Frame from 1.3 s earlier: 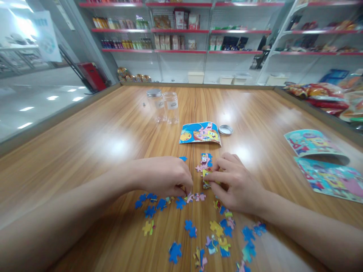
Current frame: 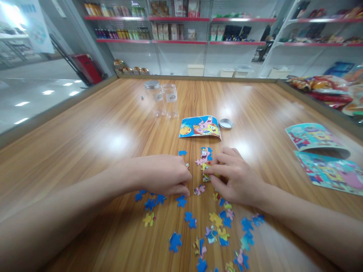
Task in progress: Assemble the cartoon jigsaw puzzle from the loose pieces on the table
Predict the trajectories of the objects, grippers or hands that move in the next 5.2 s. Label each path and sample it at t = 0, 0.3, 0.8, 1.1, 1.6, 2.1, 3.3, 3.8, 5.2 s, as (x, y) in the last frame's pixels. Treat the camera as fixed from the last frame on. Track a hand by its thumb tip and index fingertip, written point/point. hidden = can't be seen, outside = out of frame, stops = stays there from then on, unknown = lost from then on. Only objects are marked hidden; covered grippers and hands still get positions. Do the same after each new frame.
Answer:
left hand: (187, 193)/(176, 191) (177, 167)/(165, 168) (156, 172)/(147, 164) (155, 173)/(146, 164) (156, 178)/(145, 170) (151, 176)/(144, 170) (149, 169)/(146, 169) (151, 174)/(143, 171) (164, 162)/(152, 160)
right hand: (213, 174)/(207, 177) (213, 174)/(208, 177) (212, 174)/(207, 177) (213, 174)/(208, 176) (221, 163)/(215, 162) (227, 161)/(222, 167) (231, 199)/(221, 195) (215, 193)/(214, 191) (207, 194)/(201, 193)

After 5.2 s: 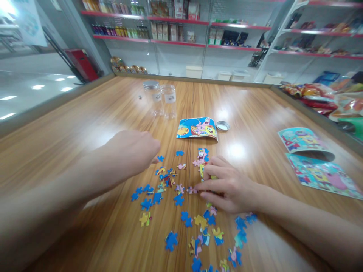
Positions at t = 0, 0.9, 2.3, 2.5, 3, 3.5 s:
elongated pink puzzle piece: (193, 190) (191, 191) (187, 164) (188, 164) (192, 163) (195, 164)
left hand: (161, 162)/(149, 160) (188, 186)/(184, 188) (187, 166)/(184, 162) (187, 165)/(186, 161) (191, 164)/(190, 161) (192, 166)/(192, 165)
right hand: (204, 193)/(197, 192) (209, 169)/(204, 168) stops

